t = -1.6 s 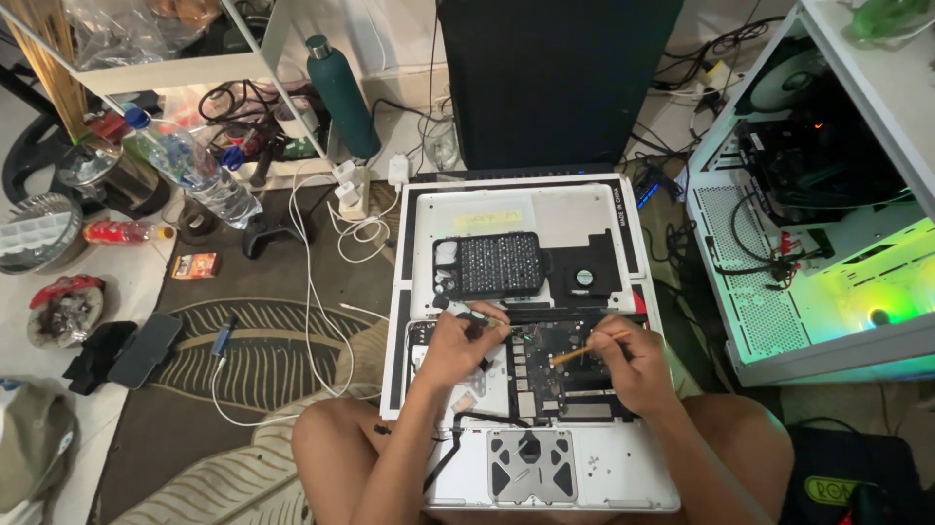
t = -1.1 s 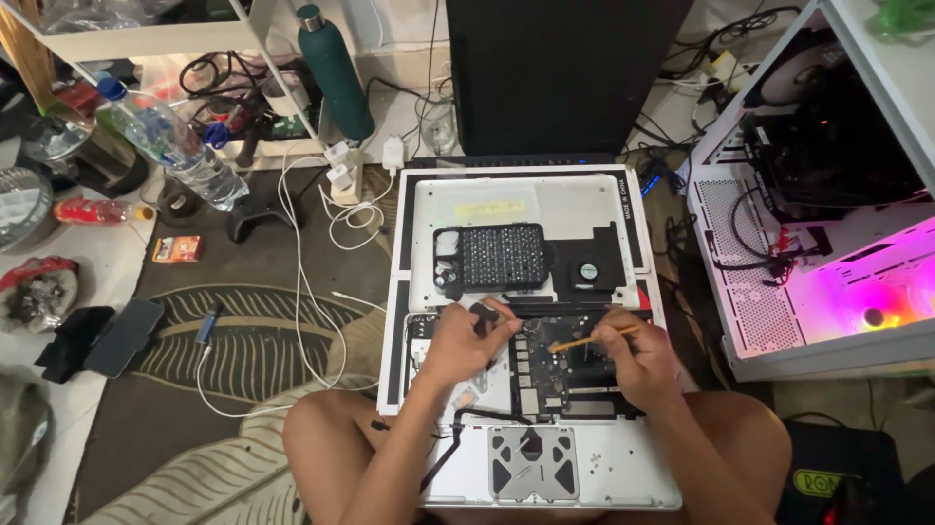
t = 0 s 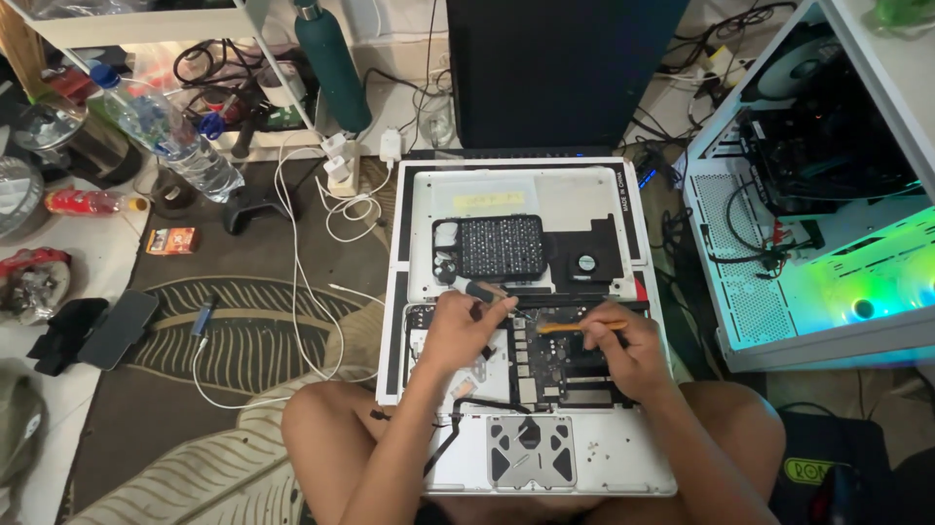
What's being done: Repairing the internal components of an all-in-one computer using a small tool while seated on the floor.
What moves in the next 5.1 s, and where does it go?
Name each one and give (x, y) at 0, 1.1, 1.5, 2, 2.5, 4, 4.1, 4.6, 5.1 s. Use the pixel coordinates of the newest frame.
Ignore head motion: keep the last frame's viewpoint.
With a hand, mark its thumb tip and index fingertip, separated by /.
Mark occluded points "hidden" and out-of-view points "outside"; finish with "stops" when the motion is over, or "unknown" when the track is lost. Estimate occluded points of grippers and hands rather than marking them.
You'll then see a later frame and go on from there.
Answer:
small orange-handled brush: (579, 327) (581, 355) (580, 361) (581, 361) (583, 351) (589, 349) (583, 334) (586, 337) (584, 328)
left hand: (513, 298)/(483, 340) (518, 302)/(491, 337) (514, 305)/(490, 338) (513, 304)/(485, 343) (517, 307)/(503, 326) (521, 302)/(490, 341) (519, 303)/(497, 335) (519, 301)/(490, 341) (517, 301)/(486, 343)
right hand: (589, 320)/(577, 325) (589, 336)/(583, 353) (585, 343)/(578, 362) (590, 344)/(579, 361) (594, 337)/(586, 358) (596, 331)/(585, 347) (596, 330)/(586, 346) (597, 325)/(588, 343) (599, 323)/(589, 338)

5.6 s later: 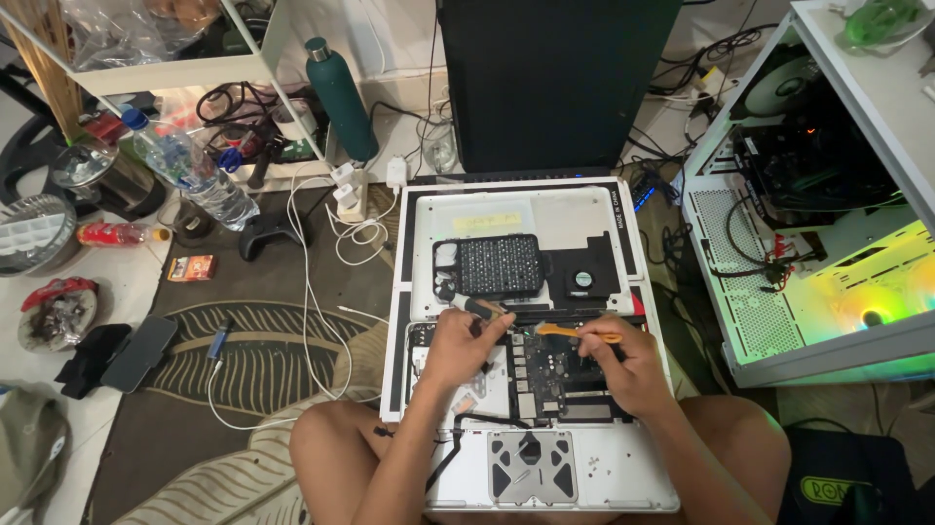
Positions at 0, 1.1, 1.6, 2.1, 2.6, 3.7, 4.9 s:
left hand: (515, 316)/(486, 355) (512, 317)/(492, 348) (511, 319)/(487, 353) (513, 317)/(496, 344) (512, 319)/(500, 337) (514, 319)/(497, 349) (510, 318)/(492, 350)

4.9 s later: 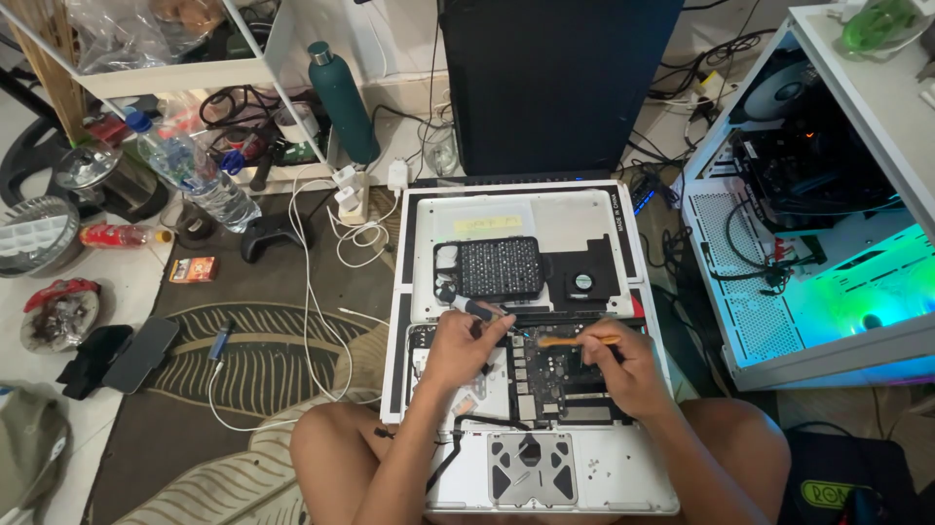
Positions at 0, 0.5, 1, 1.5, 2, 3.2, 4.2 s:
small orange-handled brush: (576, 341) (579, 344) (576, 348) (580, 345) (581, 344) (796, 441) (614, 388)
gray and silver screwdriver: (476, 309) (476, 309) (475, 310) (475, 308) (473, 309) (451, 314) (464, 338)
left hand: (510, 320)/(493, 353) (512, 324)/(499, 348) (513, 321)/(502, 342) (513, 324)/(497, 350) (508, 318)/(489, 355) (483, 333)/(481, 342) (495, 354)/(489, 371)
right hand: (587, 339)/(576, 347) (588, 339)/(577, 348) (585, 339)/(578, 352) (590, 335)/(582, 347) (596, 325)/(585, 339) (781, 461)/(785, 438) (602, 409)/(601, 400)

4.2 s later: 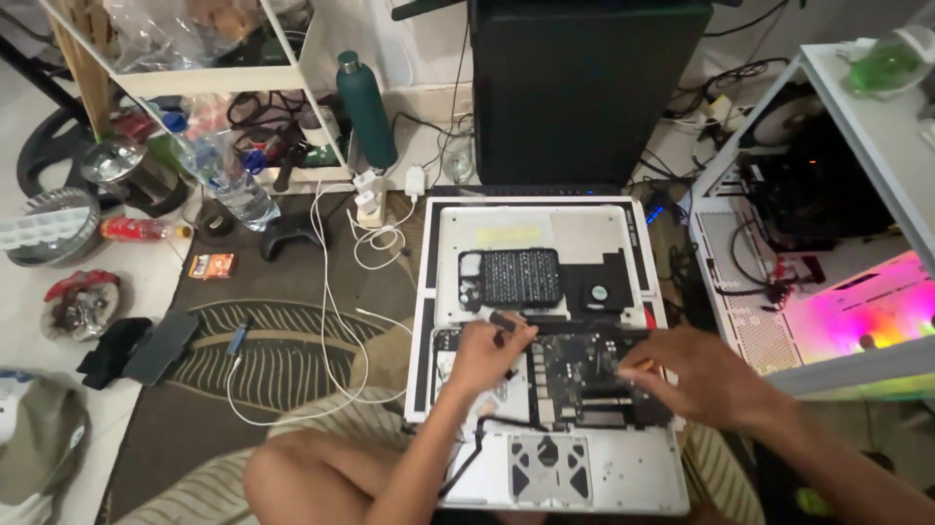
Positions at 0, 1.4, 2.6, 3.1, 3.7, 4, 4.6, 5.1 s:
small orange-handled brush: (640, 366) (623, 350) (614, 314) (600, 305) (603, 310) (601, 311) (602, 302) (594, 295)
gray and silver screwdriver: (500, 321) (506, 270) (500, 257) stops
left hand: (528, 336)/(522, 352) (527, 282)/(523, 290) (529, 263)/(526, 276) (527, 263)/(528, 268) (530, 265)/(527, 277) (531, 264)/(528, 276) (531, 265)/(521, 284) (532, 264)/(513, 290)
right hand: (629, 385)/(627, 377) (636, 354)/(627, 354) (627, 316)/(615, 316) (601, 313)/(595, 312) (604, 315)/(596, 312) (603, 321)/(595, 315) (600, 317)/(597, 309) (600, 306)/(587, 303)

